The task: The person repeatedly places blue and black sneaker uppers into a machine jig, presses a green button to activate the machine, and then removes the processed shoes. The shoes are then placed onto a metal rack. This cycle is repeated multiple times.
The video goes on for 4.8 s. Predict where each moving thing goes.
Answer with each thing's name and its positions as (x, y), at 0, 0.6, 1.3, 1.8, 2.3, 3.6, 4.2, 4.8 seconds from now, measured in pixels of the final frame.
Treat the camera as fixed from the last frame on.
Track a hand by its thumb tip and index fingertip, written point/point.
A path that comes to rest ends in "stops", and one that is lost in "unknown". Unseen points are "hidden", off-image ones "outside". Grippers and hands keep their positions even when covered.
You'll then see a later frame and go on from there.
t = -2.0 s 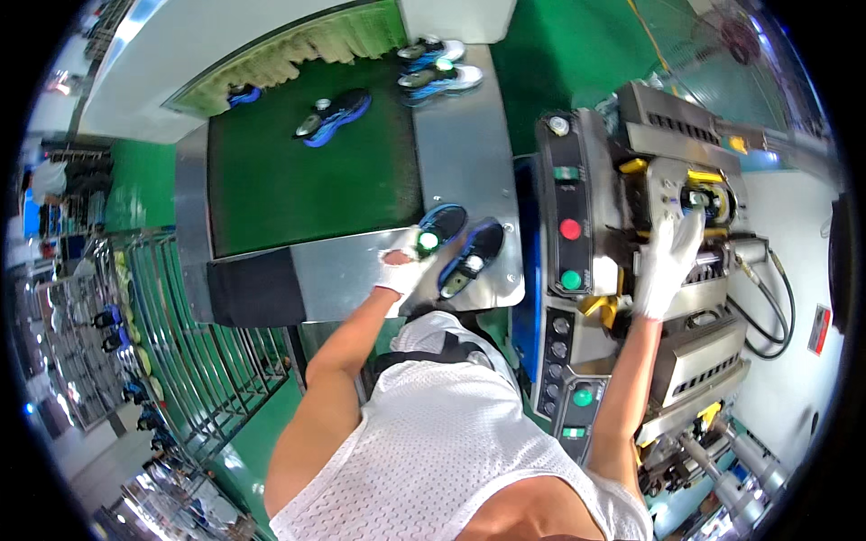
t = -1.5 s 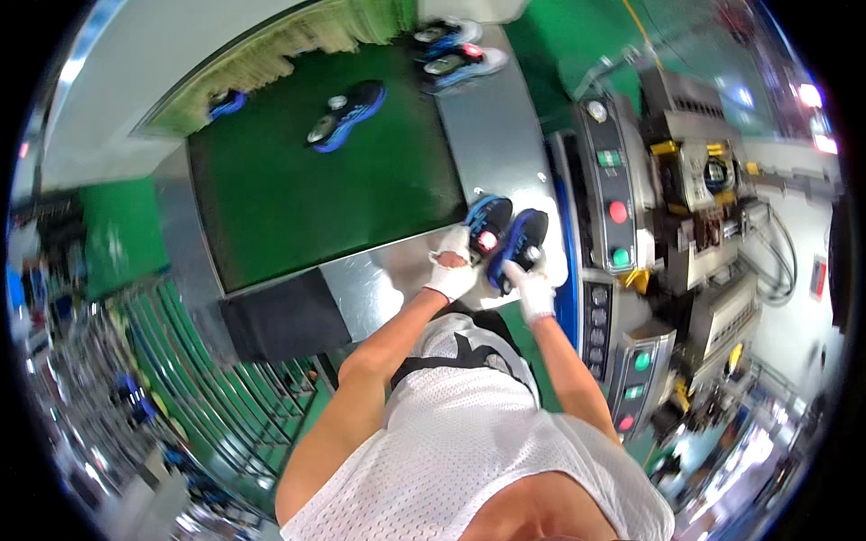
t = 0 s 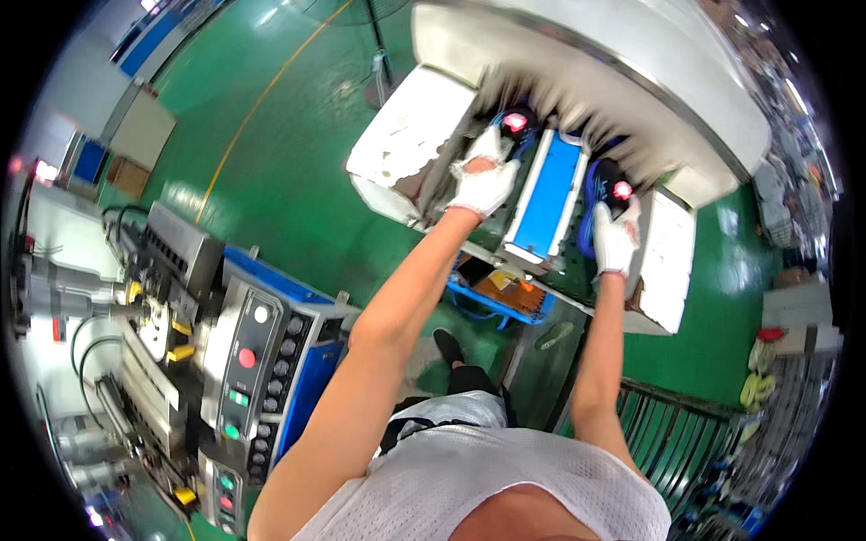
black and blue sneaker: (514, 127) (531, 119) (531, 119) (531, 119) (531, 119) (531, 119) (531, 119) hidden
black and blue sneaker: (605, 200) (633, 162) (633, 162) (633, 162) (633, 162) (633, 162) (633, 162) hidden
black and blue sneaker: hidden hidden hidden hidden hidden (189, 279) (251, 448) (310, 467)
black and blue sneaker: outside outside outside outside outside (244, 319) (183, 275) (167, 271)
left hand: (521, 164)/(498, 127) (342, 450)/(343, 450) outside outside outside (180, 283)/(177, 294) (260, 470)/(247, 464) (319, 456)/(316, 472)
right hand: (605, 208)/(638, 197) (387, 338)/(380, 324) (342, 419)/(334, 408) (329, 394)/(329, 382) (337, 498)/(332, 486) (279, 340)/(290, 330) (185, 280)/(190, 265) (194, 348)/(176, 324)

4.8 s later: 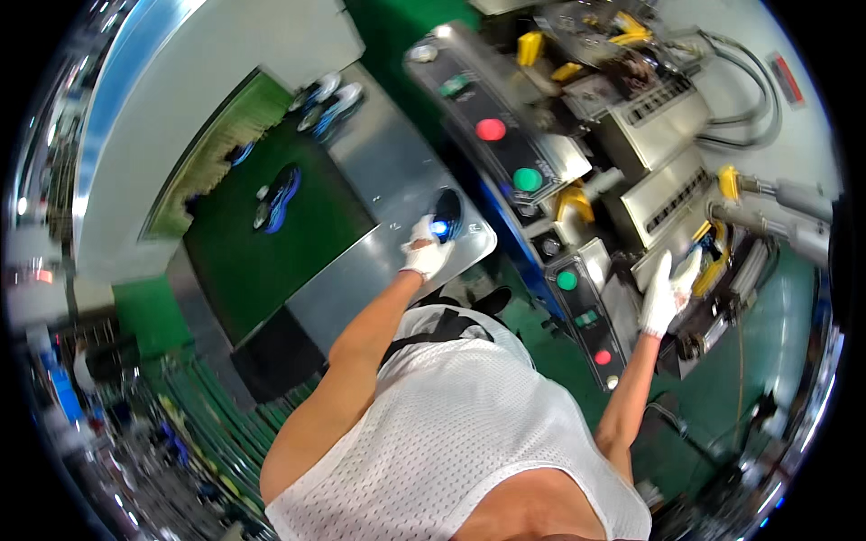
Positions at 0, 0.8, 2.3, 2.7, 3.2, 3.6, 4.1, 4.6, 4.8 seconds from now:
black and blue sneaker: hidden hidden (632, 47) (610, 56) (606, 44) (475, 65) (372, 211) (379, 229) (385, 224)
black and blue sneaker: (276, 199) (297, 201) (623, 235) (631, 246) (626, 232) (591, 45) (587, 73) (580, 52) (580, 52)
left hand: (451, 244)/(430, 218) (303, 208)/(292, 194) (552, 93)/(562, 66) (586, 69)/(587, 42) (606, 40)/(599, 11) (450, 102)/(438, 59) (382, 243)/(362, 217) (398, 251)/(374, 237) (403, 249)/(380, 227)
right hand: (662, 252)/(691, 247) (508, 331)/(536, 311) (622, 287)/(610, 238) (626, 292)/(613, 250) (626, 272)/(619, 249) (607, 60)/(608, 56) (592, 63)/(598, 68) (538, 86)/(564, 60) (516, 199)/(526, 161)

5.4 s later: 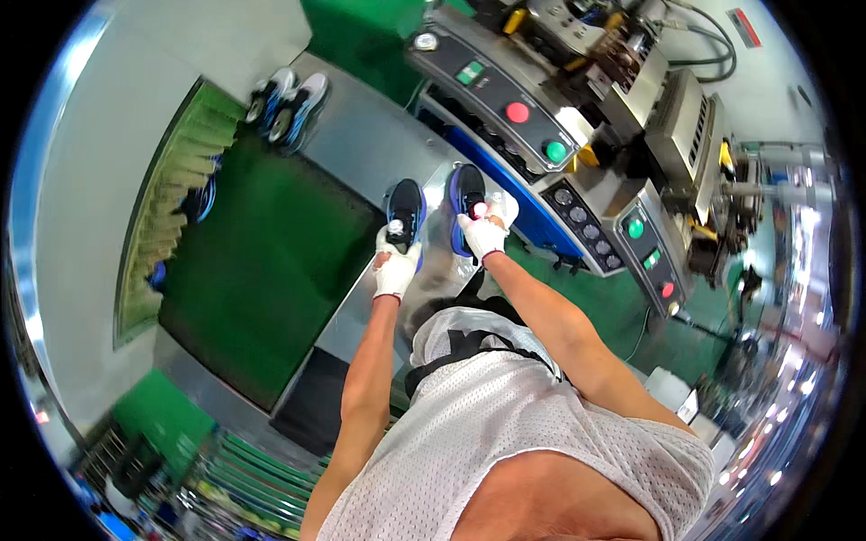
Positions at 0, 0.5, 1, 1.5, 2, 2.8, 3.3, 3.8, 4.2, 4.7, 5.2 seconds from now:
black and blue sneaker: (403, 219) (582, 281) (653, 430) (657, 438) hidden hidden hidden hidden (662, 447) stops
black and blue sneaker: (468, 206) (594, 317) (617, 480) (623, 480) (649, 474) stops
black and blue sneaker: (711, 177) (711, 177) (711, 177) (711, 177) (711, 177) (711, 177) (711, 177) (711, 177) (711, 177) (711, 177) (680, 164)
black and blue sneaker: (157, 276) (157, 276) (157, 276) (157, 276) (157, 276) (155, 282) (166, 281) (302, 254) (569, 220) (712, 313) (704, 311)
left hand: (421, 243)/(387, 227) (548, 297)/(541, 256) (639, 433)/(653, 411) (642, 436)/(654, 426) (371, 224)/(360, 222) (159, 285)/(154, 291) (155, 296)/(153, 305) (312, 268)/(301, 260) (500, 239)/(503, 229) (705, 203)/(704, 177) (687, 160)/(675, 142)
right hand: (465, 218)/(479, 214) (578, 324)/(581, 319) (606, 478)/(599, 488) (626, 479)/(620, 492) (560, 337)/(564, 324) (577, 303)/(581, 295) (579, 319)/(581, 316) (470, 273)/(469, 254) (505, 255)/(511, 223) (667, 320)/(662, 307) (660, 328)/(654, 322)

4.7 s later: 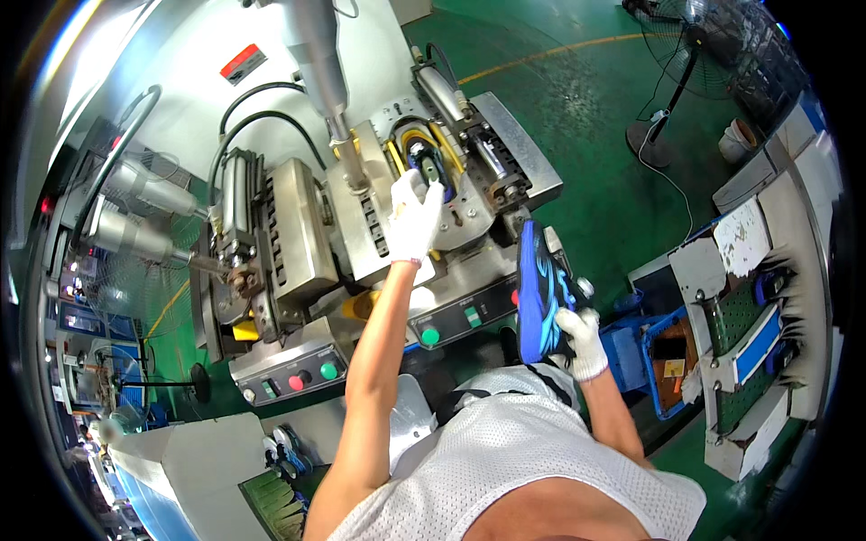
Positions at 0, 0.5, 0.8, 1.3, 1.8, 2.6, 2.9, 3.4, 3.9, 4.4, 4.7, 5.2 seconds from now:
black and blue sneaker: (428, 164) (426, 167) (407, 212) (384, 443) (394, 417) (390, 422) stops
black and blue sneaker: hidden hidden hidden hidden hidden hidden hidden (248, 268) (248, 268) (259, 260) (268, 260) (239, 370)
black and blue sneaker: (544, 291) (561, 266) (469, 185) (425, 164) (409, 138) (409, 138) (409, 138) (409, 138) (409, 138) (409, 138) (409, 138) hidden
black and blue sneaker: (313, 514) (313, 514) (313, 514) (313, 514) (313, 514) (328, 507) (338, 503) (377, 474) (371, 397) (392, 332) (407, 327) (247, 296)
left hand: (441, 187)/(415, 173) (422, 155)/(404, 163) (397, 230)/(374, 210) (386, 449)/(366, 448) (409, 420)/(396, 425) (323, 510)/(316, 518) (334, 501)/(331, 508) (385, 484)/(364, 471) (268, 364)/(246, 350) (266, 268)/(243, 264) (266, 251)/(250, 253) (252, 385)/(234, 385)
right hand: (558, 316)/(549, 305) (573, 318)/(575, 305) (496, 210)/(497, 201) (422, 170)/(439, 159) (430, 343)/(408, 314) (544, 370)/(546, 338) (479, 403)/(482, 375) (387, 478)/(363, 463) (389, 404)/(381, 377) (409, 352)/(390, 332) (418, 349)/(411, 333) (245, 293)/(246, 288)

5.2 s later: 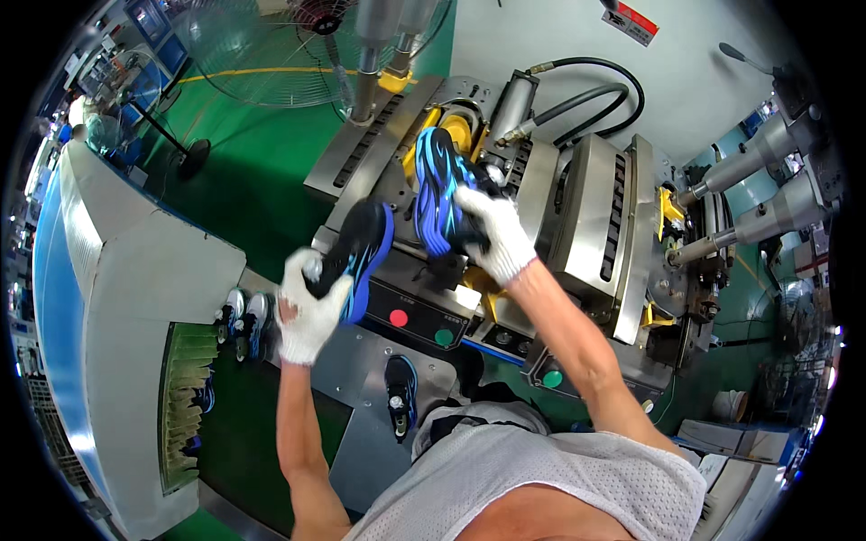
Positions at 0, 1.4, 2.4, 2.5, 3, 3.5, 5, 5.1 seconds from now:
black and blue sneaker: (401, 395) (401, 395) (401, 395) (401, 395) (401, 395) (400, 387) hidden outside
black and blue sneaker: (356, 257) (359, 400) (355, 396) (353, 398) (356, 398) (360, 388) (687, 506) (687, 506)
black and blue sneaker: (444, 191) (486, 153) (468, 148) (454, 145) (433, 168) hidden hidden hidden
left hand: (345, 281)/(318, 258) (380, 421)/(356, 413) (375, 408)/(352, 402) (373, 407)/(351, 402) (384, 409)/(352, 398) (377, 409)/(351, 394) (632, 502)/(639, 490) (561, 466)/(558, 457)
right hand: (460, 194)/(459, 187) (474, 111)/(478, 111) (460, 132)/(466, 125) (438, 126)/(451, 120) (449, 348)/(447, 308) (395, 399)/(415, 378) (667, 534)/(673, 539) (635, 491)/(645, 482)

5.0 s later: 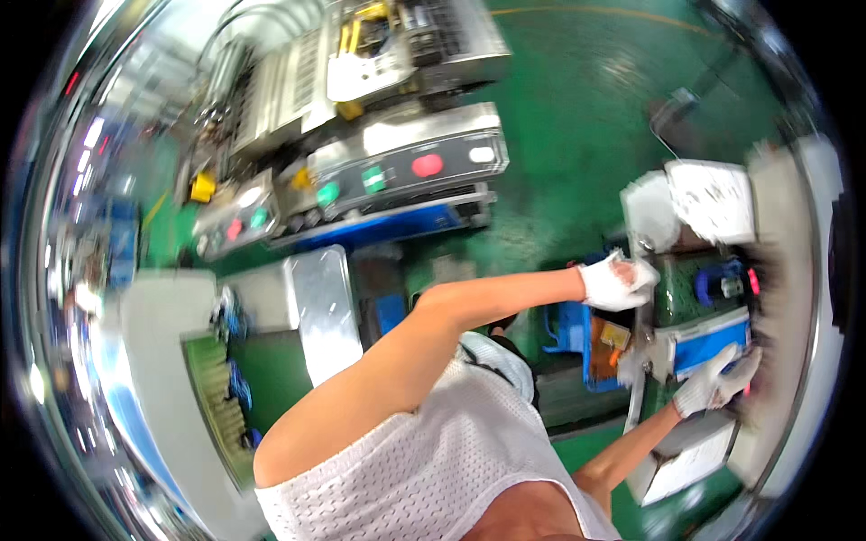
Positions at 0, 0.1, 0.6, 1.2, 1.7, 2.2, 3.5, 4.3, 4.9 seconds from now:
black and blue sneaker: hidden (375, 47) (375, 47) (375, 47) (375, 47) (375, 47) (348, 96) (332, 283) (321, 284)
black and blue sneaker: (250, 440) (250, 440) (250, 440) (268, 439) (266, 412) (266, 283) (414, 55) (375, 53) (375, 53)
left hand: (638, 301)/(644, 281) (500, 285)/(498, 277) (311, 381)/(307, 381) (264, 445)/(264, 450) (276, 422)/(273, 422) (289, 287)/(284, 281) (334, 119)/(326, 103) (343, 292)/(322, 292) (313, 312)/(306, 307)
right hand: (731, 340)/(750, 348) (619, 279)/(632, 261) (442, 276)/(446, 257) (435, 265)/(447, 250) (351, 315)/(355, 304) (313, 294)/(307, 276) (421, 60)/(433, 64) (360, 116)/(375, 78) (396, 243)/(380, 209)

